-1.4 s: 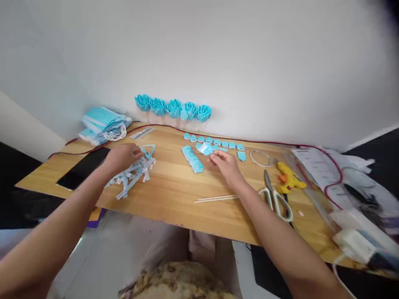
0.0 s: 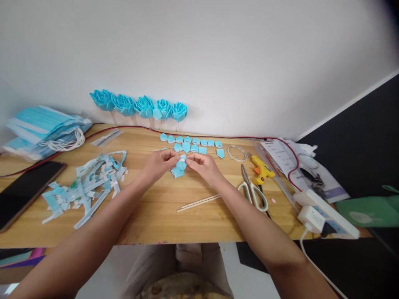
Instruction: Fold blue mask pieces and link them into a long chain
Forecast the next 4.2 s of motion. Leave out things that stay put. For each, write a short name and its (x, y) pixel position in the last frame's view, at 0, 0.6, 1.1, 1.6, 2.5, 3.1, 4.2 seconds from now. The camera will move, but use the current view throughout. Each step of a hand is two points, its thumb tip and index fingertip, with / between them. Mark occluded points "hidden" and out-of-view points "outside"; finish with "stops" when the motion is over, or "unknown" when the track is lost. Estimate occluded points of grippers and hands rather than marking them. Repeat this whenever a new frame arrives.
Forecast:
small folded blue mask petal: (181, 163) (184, 161) (184, 162) (183, 161) (183, 161) stops

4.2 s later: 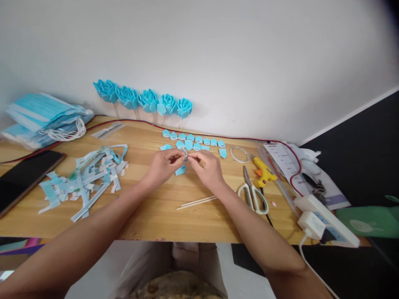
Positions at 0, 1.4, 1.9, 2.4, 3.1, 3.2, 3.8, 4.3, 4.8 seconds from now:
small folded blue mask petal: (185, 155) (178, 148) (179, 142) (173, 134) (198, 138) (204, 136) (204, 146) (204, 149) (193, 163)
chain of linked blue mask petals: (180, 169) (180, 169) (180, 169) (180, 169) (180, 169) (180, 169) (180, 169) (180, 169) (189, 167)
small white backing strip: (186, 155) (170, 139) (105, 152) hidden hidden hidden hidden hidden hidden
left hand: (185, 158)/(185, 162) (182, 152)/(180, 156) (175, 146)/(171, 154) (171, 138)/(173, 147) (175, 144)/(176, 147) (166, 145)/(166, 145) (148, 150)/(148, 143) (167, 146)/(162, 150) (189, 149)/(181, 153)
right hand: (189, 158)/(186, 160) (175, 141)/(170, 142) (101, 149)/(112, 158) (148, 121)/(136, 115) (203, 136)/(202, 138) (210, 137)/(209, 138) (210, 144)/(207, 144) (210, 146)/(208, 146) (198, 157)/(195, 158)

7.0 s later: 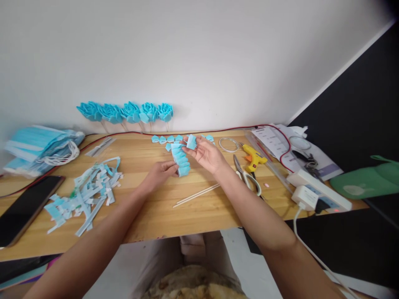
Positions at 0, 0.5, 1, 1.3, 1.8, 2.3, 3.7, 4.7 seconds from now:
small folded blue mask petal: (191, 143) (178, 160) (175, 164) stops
chain of linked blue mask petals: (180, 159) (162, 146) (161, 147) (162, 146) (163, 146) (164, 147) (170, 149) (167, 147)
left hand: (183, 166)/(182, 172) (166, 151)/(168, 158) (163, 150)/(167, 155) (162, 150)/(166, 156) (164, 151)/(167, 157) (164, 151)/(168, 157) (176, 164)/(173, 156) (173, 159)/(170, 153)
right hand: (196, 139)/(193, 139) (182, 154)/(182, 154) (177, 159)/(177, 151) (178, 157)/(178, 146) (177, 157)/(176, 147) (178, 157)/(176, 151) (175, 161)/(181, 164) (179, 153)/(180, 161)

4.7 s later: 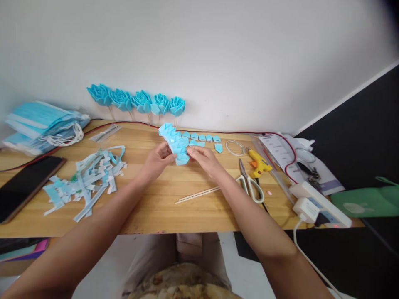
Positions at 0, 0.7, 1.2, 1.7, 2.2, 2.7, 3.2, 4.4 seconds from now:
right hand: (187, 150)/(187, 158) (183, 156)/(185, 160) (183, 157)/(188, 162) (182, 158)/(188, 163) (192, 145)/(188, 153) (186, 154)/(191, 161) (182, 157)/(190, 162) (180, 159)/(187, 164)

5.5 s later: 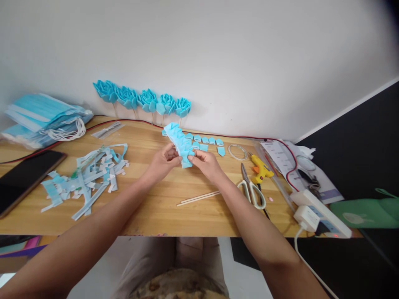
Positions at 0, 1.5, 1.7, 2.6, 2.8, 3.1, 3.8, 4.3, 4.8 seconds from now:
small folded blue mask petal: (186, 163) (188, 166) (189, 166) (187, 168) (189, 171) (189, 172) (186, 173) (185, 178) (184, 175)
chain of linked blue mask petals: (180, 144) (182, 148) (184, 149) (183, 149) (186, 152) (185, 154) (185, 154) (186, 158) (186, 157)
left hand: (187, 159)/(184, 149) (189, 162)/(187, 152) (185, 158)/(184, 151) (184, 159)/(182, 150) (187, 161)/(185, 155) (187, 155)/(183, 158) (180, 147)/(182, 158) (188, 157)/(185, 160) (183, 150)/(179, 161)

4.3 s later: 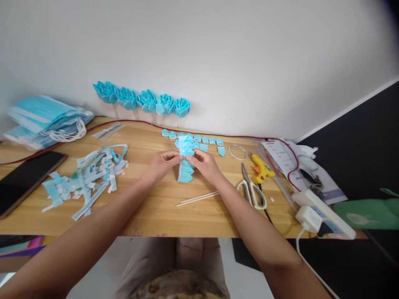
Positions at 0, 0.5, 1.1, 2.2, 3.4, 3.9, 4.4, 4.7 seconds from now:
small folded blue mask petal: (185, 178) (183, 175) (181, 187) (177, 193) (181, 200) (177, 199) (176, 196) (175, 195)
chain of linked blue mask petals: (186, 158) (186, 157) (184, 167) (182, 173) (182, 180) (181, 179) (180, 175) (179, 175)
left hand: (187, 158)/(184, 160) (182, 150)/(179, 162) (187, 159)/(181, 161) (187, 159)/(183, 159) (187, 156)/(182, 160) (186, 157)/(181, 161) (182, 153)/(177, 161) (182, 153)/(176, 161)

